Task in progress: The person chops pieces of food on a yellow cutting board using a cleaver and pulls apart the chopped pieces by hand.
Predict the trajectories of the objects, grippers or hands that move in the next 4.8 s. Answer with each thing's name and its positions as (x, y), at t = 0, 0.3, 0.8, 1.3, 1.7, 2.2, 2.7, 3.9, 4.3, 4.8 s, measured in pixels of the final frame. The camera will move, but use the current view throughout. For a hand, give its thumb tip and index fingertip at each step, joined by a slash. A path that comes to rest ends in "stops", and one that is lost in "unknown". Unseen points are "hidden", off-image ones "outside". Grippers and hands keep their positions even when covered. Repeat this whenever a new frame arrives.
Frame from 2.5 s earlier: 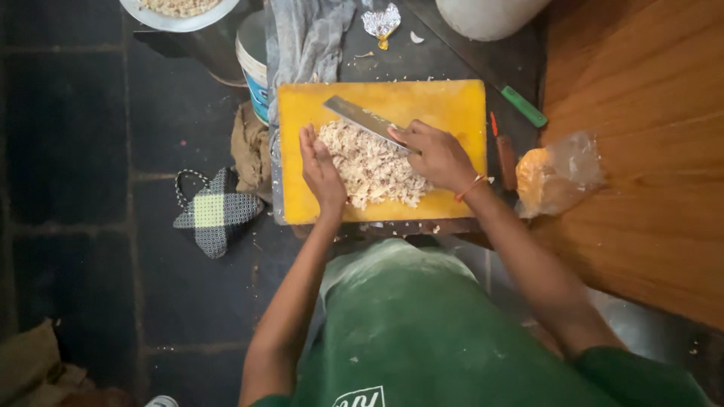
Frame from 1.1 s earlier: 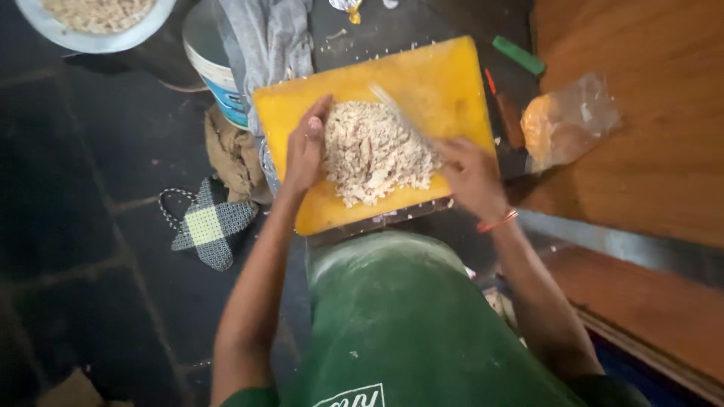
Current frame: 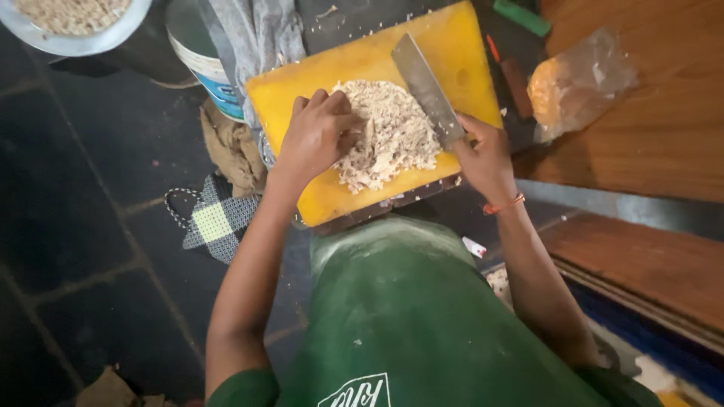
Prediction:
small piece of chicken: hidden (350, 134) (347, 129) (366, 139) (371, 143) (376, 144) (370, 142) (368, 157) (330, 167) hidden
left hand: (354, 140)/(358, 127) (352, 137)/(352, 127) (342, 129)/(341, 121) (365, 144)/(360, 131) (369, 149)/(364, 134) (368, 149)/(371, 139) (349, 142)/(354, 136) (367, 164)/(368, 159) (318, 166)/(329, 162) (235, 190)/(254, 175)
right hand: (457, 141)/(448, 116) (462, 135)/(456, 111) (482, 118)/(473, 94) (406, 153)/(394, 113) (378, 149)/(371, 135) (379, 147)/(383, 141) (386, 140)/(385, 141) (373, 166)/(374, 159) (378, 145)/(371, 140) (400, 129)/(391, 121)

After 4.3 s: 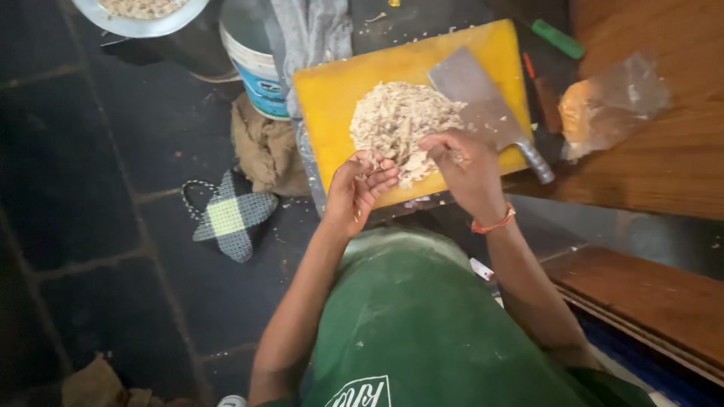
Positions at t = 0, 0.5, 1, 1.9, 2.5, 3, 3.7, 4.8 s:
steel cleaver: (484, 107) (484, 107) (484, 107) (481, 101) (488, 91) (498, 89) (449, 164) (403, 177)
left hand: (362, 162)/(373, 159) (274, 179)/(293, 166) (281, 166)/(283, 156) (355, 102)/(342, 75) (353, 104)/(345, 82) (375, 102)/(374, 82) (372, 97)/(375, 78) (413, 159)/(439, 123)
right hand: (430, 146)/(424, 140) (453, 133)/(446, 123) (433, 128)/(428, 120) (508, 142)/(523, 122) (510, 138)/(500, 113) (516, 143)/(512, 120) (466, 203)/(475, 183) (439, 173)/(436, 170)

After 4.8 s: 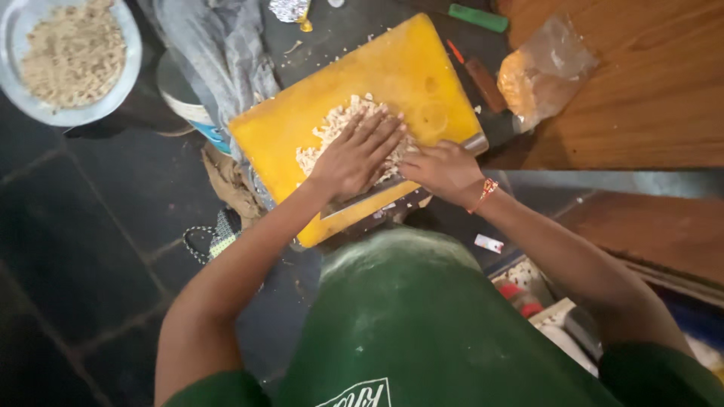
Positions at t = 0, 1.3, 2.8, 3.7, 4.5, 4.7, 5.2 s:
steel cleaver: (382, 188) (386, 192) (379, 168) (388, 85) (411, 65) (402, 81) (405, 62)
pile of shredded chicken: (354, 140) (362, 152) (353, 140) (364, 136) (371, 124) (369, 127) (370, 121)
left hand: (387, 167)/(401, 127) (388, 145)/(391, 106) (299, 111)/(282, 86) (335, 142)/(320, 125) (343, 150)/(323, 127) (342, 148)/(323, 126) (339, 143)/(324, 124)
right hand: (416, 174)/(413, 172) (426, 176)/(418, 169) (414, 161)/(416, 151) (412, 120)/(411, 89) (438, 105)/(440, 80) (420, 118)/(427, 94) (438, 102)/(439, 79)

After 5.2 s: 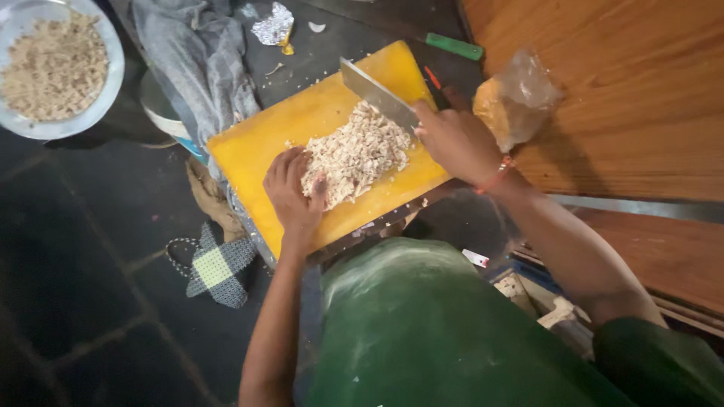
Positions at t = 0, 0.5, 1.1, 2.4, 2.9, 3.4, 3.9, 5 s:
steel cleaver: (387, 101) (400, 88) (399, 96) (368, 128) (373, 120) (383, 90) (392, 113) (367, 112)
right hand: (421, 136)/(421, 115) (421, 129)/(434, 112) (429, 127)/(439, 106) (397, 144)/(402, 131) (409, 138)/(412, 122) (419, 120)/(427, 101) (414, 132)/(423, 118) (405, 149)/(405, 146)

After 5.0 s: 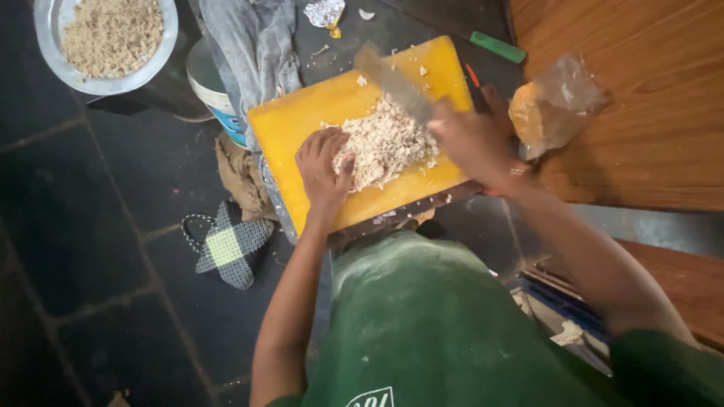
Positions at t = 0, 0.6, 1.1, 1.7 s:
steel cleaver: (402, 89) (410, 94) (414, 84) (392, 102)
right hand: (434, 130)/(434, 128) (445, 120)/(453, 108) (444, 128)/(454, 113) (417, 125)/(425, 112)

